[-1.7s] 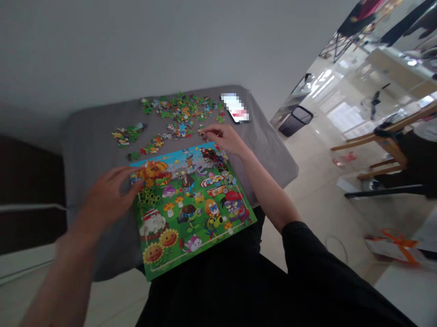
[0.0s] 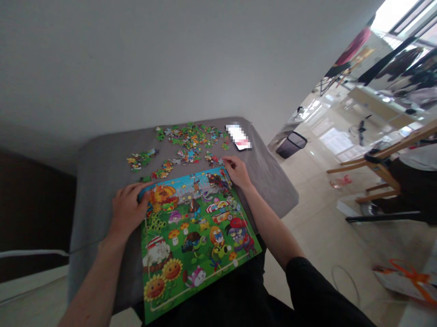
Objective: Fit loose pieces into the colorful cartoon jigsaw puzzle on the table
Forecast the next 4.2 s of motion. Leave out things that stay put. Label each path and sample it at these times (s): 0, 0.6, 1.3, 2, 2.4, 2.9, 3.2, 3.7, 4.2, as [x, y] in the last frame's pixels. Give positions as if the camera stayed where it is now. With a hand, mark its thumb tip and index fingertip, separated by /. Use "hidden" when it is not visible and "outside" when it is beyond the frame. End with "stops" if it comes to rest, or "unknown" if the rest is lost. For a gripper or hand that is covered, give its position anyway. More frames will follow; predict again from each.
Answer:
orange jigsaw piece: hidden hidden hidden hidden [200, 145] [194, 145] [196, 155] [179, 194] [158, 198]
right hand: [225, 161]/[220, 160] [215, 156]/[210, 151] [221, 159]/[215, 156] [198, 144]/[196, 138] [203, 146]/[200, 145] [192, 145]/[190, 143] [193, 159]/[189, 152] [180, 196]/[180, 195] [160, 200]/[158, 202]

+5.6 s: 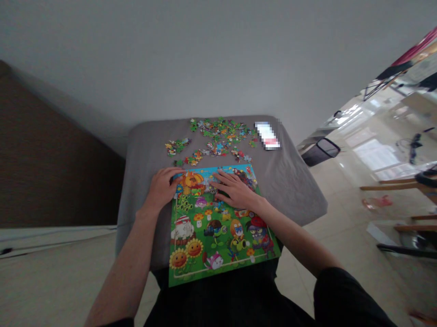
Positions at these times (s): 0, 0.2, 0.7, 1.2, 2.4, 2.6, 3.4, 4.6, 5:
yellow and brown jigsaw piece: hidden [198, 154] [201, 151] [206, 157] [188, 248] [189, 248] [186, 241] stops
gray patterned jigsaw piece: hidden hidden hidden hidden hidden hidden [200, 157] [206, 151] [236, 164]
left hand: [181, 176]/[185, 173] [182, 178]/[185, 175] [179, 177]/[184, 174] [179, 177]/[185, 175] [188, 247]/[185, 214] [188, 247]/[185, 215] [187, 248]/[174, 207] [181, 241]/[180, 219] [178, 250]/[178, 222]
right hand: [217, 195]/[210, 183] [216, 196]/[209, 185] [201, 159]/[196, 149] [206, 161]/[202, 158] [190, 254]/[188, 250] [190, 253]/[188, 249] [194, 163]/[197, 158] [206, 152]/[204, 149] [233, 166]/[230, 160]

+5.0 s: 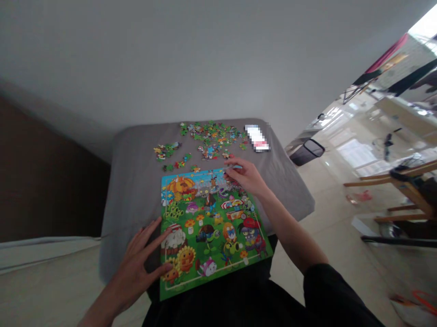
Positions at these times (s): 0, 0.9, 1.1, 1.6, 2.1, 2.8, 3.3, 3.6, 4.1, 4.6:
gray patterned jigsaw piece: [227, 168] [239, 185] [238, 185] [233, 184] [229, 183] [229, 184] [224, 185] stops
right hand: [224, 170]/[220, 164] [241, 186]/[237, 186] [239, 184]/[235, 184] [235, 182]/[231, 182] [231, 184]/[227, 183] [231, 185]/[226, 185] [228, 203]/[223, 193] [231, 203]/[224, 194] [234, 204]/[224, 195] [234, 206]/[224, 197]

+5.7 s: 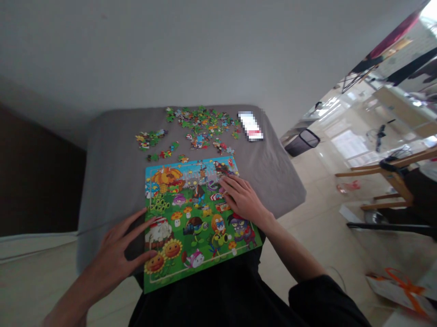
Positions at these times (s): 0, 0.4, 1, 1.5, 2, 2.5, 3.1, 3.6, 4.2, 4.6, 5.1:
right hand: [225, 194]/[217, 182] [225, 190]/[219, 179] [218, 192]/[215, 175] [220, 191]/[217, 173] [226, 193]/[221, 181] [224, 192]/[218, 180] [221, 191]/[218, 174] [224, 192]/[220, 180] stops

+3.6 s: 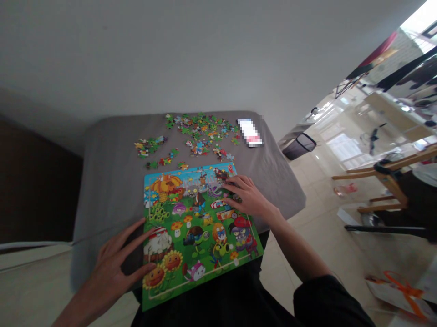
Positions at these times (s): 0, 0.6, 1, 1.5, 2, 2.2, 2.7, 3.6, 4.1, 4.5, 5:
multicolored jigsaw piece: hidden hidden hidden hidden hidden [184, 166] [182, 164] [219, 186] [199, 154] hidden hidden
left hand: [151, 261]/[153, 232] [151, 260]/[152, 231] [150, 260]/[153, 231] [149, 259]/[152, 231] [145, 250]/[146, 230] [142, 246]/[143, 228] [134, 241]/[138, 228] [138, 241]/[140, 228] [135, 241]/[138, 227] stops
right hand: [225, 200]/[220, 187] [223, 202]/[218, 188] [223, 200]/[217, 189] [223, 198]/[218, 188] [191, 169]/[186, 163] [181, 166]/[178, 160] [183, 170]/[179, 168] [220, 190]/[217, 190] [200, 155]/[198, 155] [206, 155]/[203, 149] [205, 161]/[205, 159]

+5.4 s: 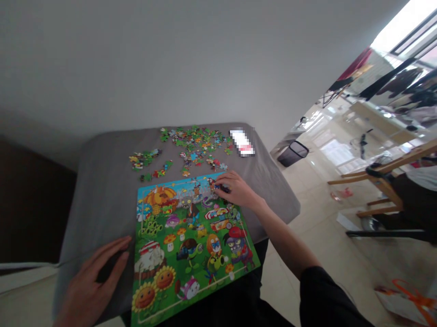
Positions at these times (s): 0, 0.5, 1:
right hand: [214, 191]/[212, 188] [185, 175]/[183, 169] [203, 158]/[201, 160]

